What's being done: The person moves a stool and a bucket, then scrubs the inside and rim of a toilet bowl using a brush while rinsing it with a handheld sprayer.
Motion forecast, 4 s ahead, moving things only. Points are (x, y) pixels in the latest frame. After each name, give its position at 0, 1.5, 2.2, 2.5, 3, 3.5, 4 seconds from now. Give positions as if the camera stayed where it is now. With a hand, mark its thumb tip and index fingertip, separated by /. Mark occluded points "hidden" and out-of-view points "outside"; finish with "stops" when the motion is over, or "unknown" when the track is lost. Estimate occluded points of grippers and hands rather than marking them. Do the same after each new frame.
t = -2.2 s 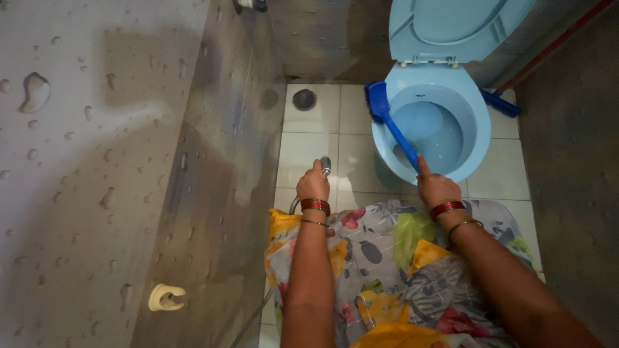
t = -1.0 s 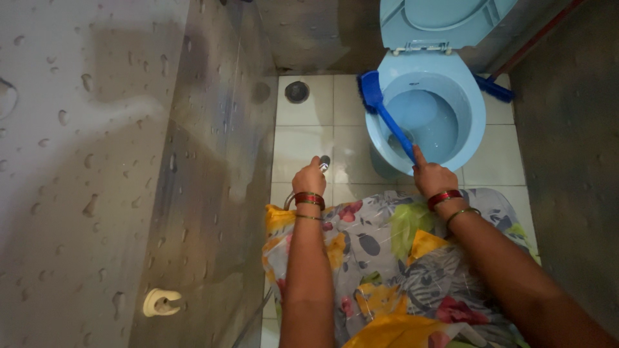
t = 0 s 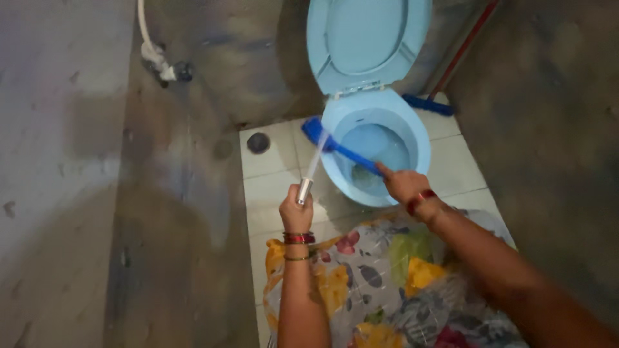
blue toilet brush: (343, 151) (340, 157) (358, 169) (355, 132) (362, 131) (357, 127) (358, 138)
left hand: (308, 193)/(303, 190) (307, 185)/(296, 183) (315, 185)/(304, 179) (318, 188)/(308, 181) (314, 194)/(309, 186) (315, 197)/(313, 183) (315, 196)/(313, 183)
right hand: (392, 178)/(379, 161) (383, 194)/(371, 172) (406, 203)/(396, 180) (382, 164)/(378, 146) (389, 166)/(387, 147) (384, 163)/(379, 145) (380, 177)/(383, 153)

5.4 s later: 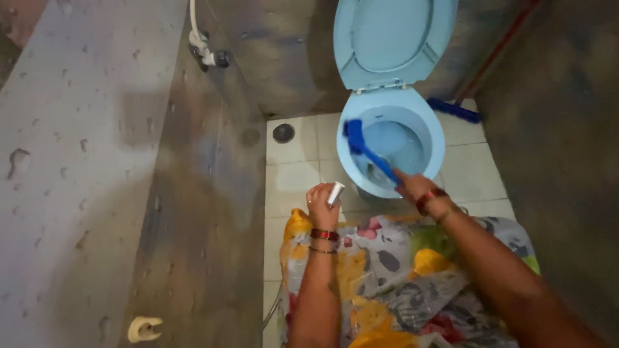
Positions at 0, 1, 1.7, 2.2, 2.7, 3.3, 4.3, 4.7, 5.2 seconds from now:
blue toilet brush: (370, 155) (361, 153) (439, 143) (453, 142) (366, 128) (448, 147) (420, 111) (444, 165) (379, 125)
chrome handheld sprayer: (335, 194) (333, 197) (335, 193) (335, 194) (332, 194) (323, 182) (324, 178) (327, 176) (329, 180)
left hand: (334, 198)/(333, 186) (337, 197)/(331, 189) (340, 193)/(332, 186) (340, 193)/(333, 185) (338, 193)/(330, 184) (328, 180)/(318, 170) (330, 177)/(319, 168) (334, 176)/(324, 165) (335, 180)/(324, 170)
right hand: (396, 188)/(392, 169) (401, 184)/(387, 167) (466, 177)/(459, 160) (472, 178)/(472, 161) (404, 160)/(391, 144) (485, 180)/(472, 162) (445, 138)/(437, 127) (488, 205)/(476, 182) (402, 154)/(396, 142)

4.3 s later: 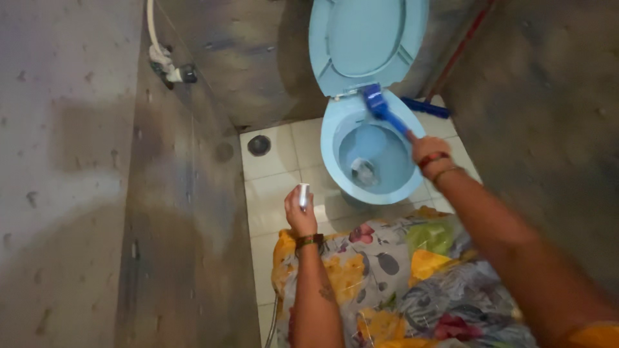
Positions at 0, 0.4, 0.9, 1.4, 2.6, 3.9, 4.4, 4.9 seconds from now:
blue toilet brush: (390, 117) (420, 170) (352, 136) (415, 166) (364, 142) (363, 158) (422, 160) (421, 186)
chrome handheld sprayer: (304, 197) (307, 194) (309, 198) (310, 198) (314, 203) (313, 206) (305, 206) (303, 206)
left hand: (310, 195)/(297, 188) (313, 193)/(302, 184) (316, 197)/(303, 188) (318, 199)/(306, 190) (319, 203)/(307, 195) (318, 205)/(307, 197) (311, 205)/(299, 197) (310, 203)/(298, 195)
right hand: (417, 141)/(408, 131) (467, 205)/(453, 183) (379, 162)/(370, 150) (462, 189)/(440, 171) (384, 170)/(384, 159) (382, 193)/(384, 180) (489, 181)/(464, 161) (457, 206)/(439, 188)

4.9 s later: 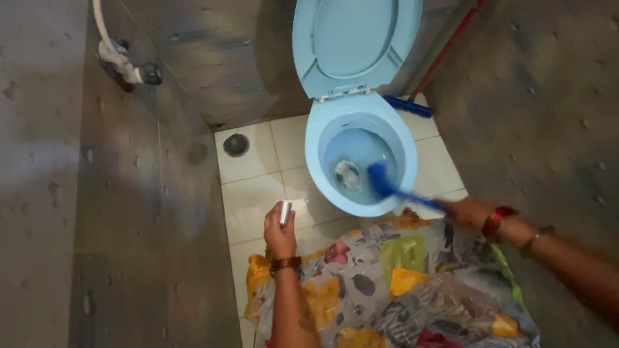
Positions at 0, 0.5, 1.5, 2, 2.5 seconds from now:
blue toilet brush: (404, 195) (365, 149) (324, 147) (352, 148) (321, 148)
left hand: (292, 211)/(280, 202) (292, 212)/(280, 202) (294, 209)/(282, 201) (293, 212)/(288, 212) (294, 209)/(284, 208)
right hand: (438, 217)/(421, 198) (370, 160)/(374, 168) (378, 171)/(366, 155) (385, 179)/(376, 163) (380, 177)/(359, 159)

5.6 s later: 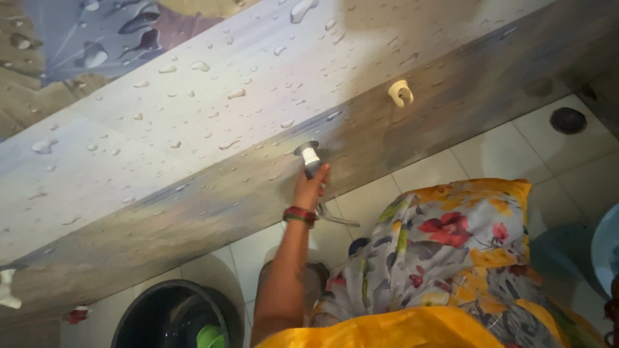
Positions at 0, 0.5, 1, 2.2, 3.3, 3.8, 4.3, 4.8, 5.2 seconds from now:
chrome handheld sprayer: hidden (327, 190) hidden (542, 239) (555, 230) (560, 229) (559, 231) (551, 233) (558, 233)
left hand: (326, 165)/(323, 173) (326, 163)/(331, 165) (366, 181)/(357, 183) (541, 252)/(543, 231) (541, 236)/(547, 222) (548, 235)/(548, 220) (549, 238)/(547, 222) (543, 238)/(541, 223) (545, 239)/(542, 224)

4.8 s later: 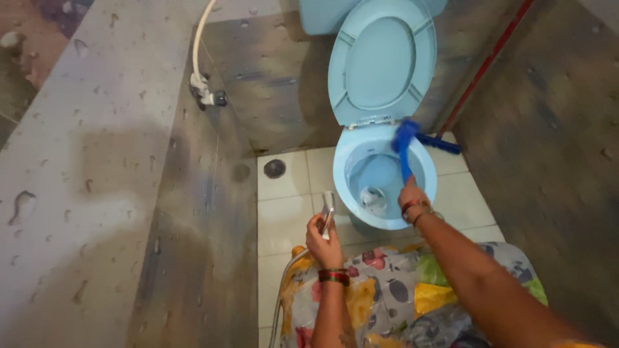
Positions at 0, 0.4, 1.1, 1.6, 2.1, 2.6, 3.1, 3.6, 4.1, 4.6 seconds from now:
blue toilet brush: (403, 155) (364, 157) (383, 153) (385, 157) (394, 156) (401, 163) (361, 155) (365, 151) (392, 154) (415, 157)
left hand: (330, 219)/(319, 215) (331, 218)/(320, 214) (332, 217)/(320, 213) (337, 223)/(329, 210) (337, 222)/(331, 208) (337, 221)/(331, 209) (336, 224)/(329, 212) stops
right hand: (400, 188)/(404, 173) (397, 190)/(396, 173) (395, 185)/(393, 169) (398, 193)/(399, 177) (400, 192)/(403, 175) (400, 199)/(405, 185) (397, 181)/(391, 168) (403, 177)/(399, 165) (404, 183)/(406, 170) (407, 191)/(412, 174)

